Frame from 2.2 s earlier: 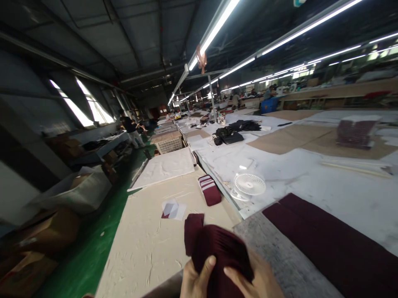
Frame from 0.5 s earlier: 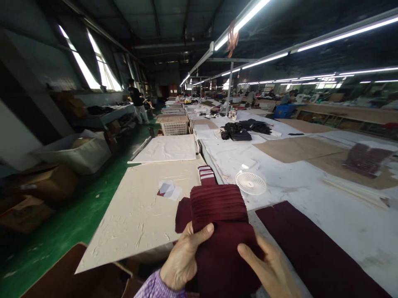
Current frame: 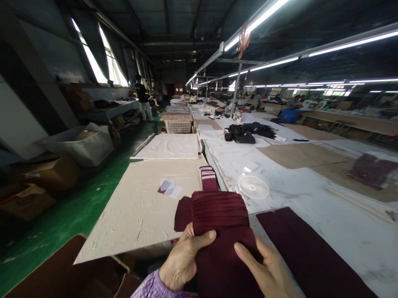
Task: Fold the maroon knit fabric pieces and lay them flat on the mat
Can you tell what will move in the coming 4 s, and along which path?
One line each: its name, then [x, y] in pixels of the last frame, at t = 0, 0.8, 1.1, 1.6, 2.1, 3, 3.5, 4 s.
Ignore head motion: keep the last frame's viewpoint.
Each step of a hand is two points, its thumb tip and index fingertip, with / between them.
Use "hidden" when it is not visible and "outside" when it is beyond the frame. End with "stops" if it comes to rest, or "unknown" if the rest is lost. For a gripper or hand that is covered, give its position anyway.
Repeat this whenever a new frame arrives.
stack of maroon knit fabric pieces: [223, 244] [219, 238] [219, 236] [218, 237] [219, 236] [215, 239] [210, 237] [209, 235]
left hand: [217, 233]/[216, 222] [212, 230]/[212, 224] [215, 230]/[214, 221] [213, 230]/[212, 223] [215, 233]/[215, 220] [209, 235]/[209, 225] [204, 233]/[204, 221] [202, 230]/[202, 221]
right hand: [237, 243]/[230, 234] [233, 231]/[227, 222] [233, 231]/[228, 220] [238, 229]/[239, 213] [234, 228]/[229, 215] [233, 227]/[233, 216] [231, 230]/[229, 216] [228, 225]/[229, 228]

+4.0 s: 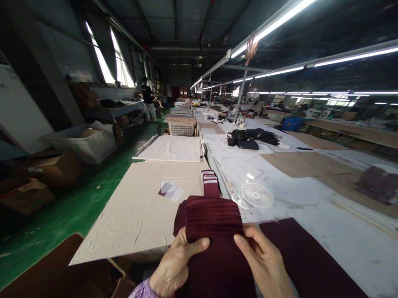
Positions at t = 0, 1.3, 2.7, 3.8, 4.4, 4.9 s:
left hand: [210, 241]/[209, 231] [215, 235]/[213, 226] [216, 237]/[216, 227] [216, 241]/[216, 229] [212, 241]/[212, 229] [212, 242]/[212, 229]
right hand: [236, 236]/[236, 240] [245, 233]/[244, 220] [243, 229]/[243, 216] [238, 226]/[239, 210] [230, 232]/[226, 221] [230, 232]/[228, 221]

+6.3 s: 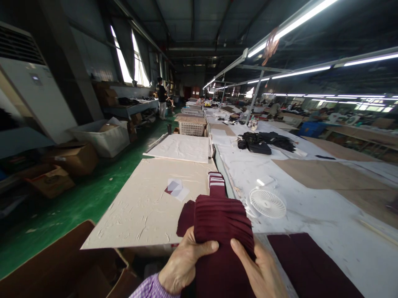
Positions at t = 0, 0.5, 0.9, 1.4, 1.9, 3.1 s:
right hand: [235, 240]/[231, 236] [246, 234]/[246, 221] [244, 234]/[244, 219] [238, 245]/[233, 233] [235, 243]/[238, 257] [248, 227]/[245, 229]

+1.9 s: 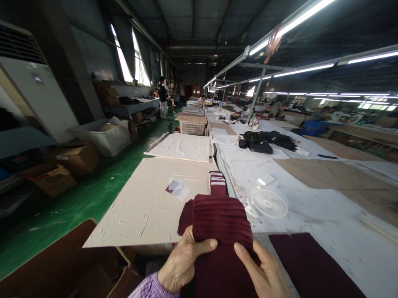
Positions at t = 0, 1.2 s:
left hand: [218, 243]/[217, 231] [218, 253]/[218, 238]
right hand: [237, 244]/[239, 258] [250, 228]/[247, 230]

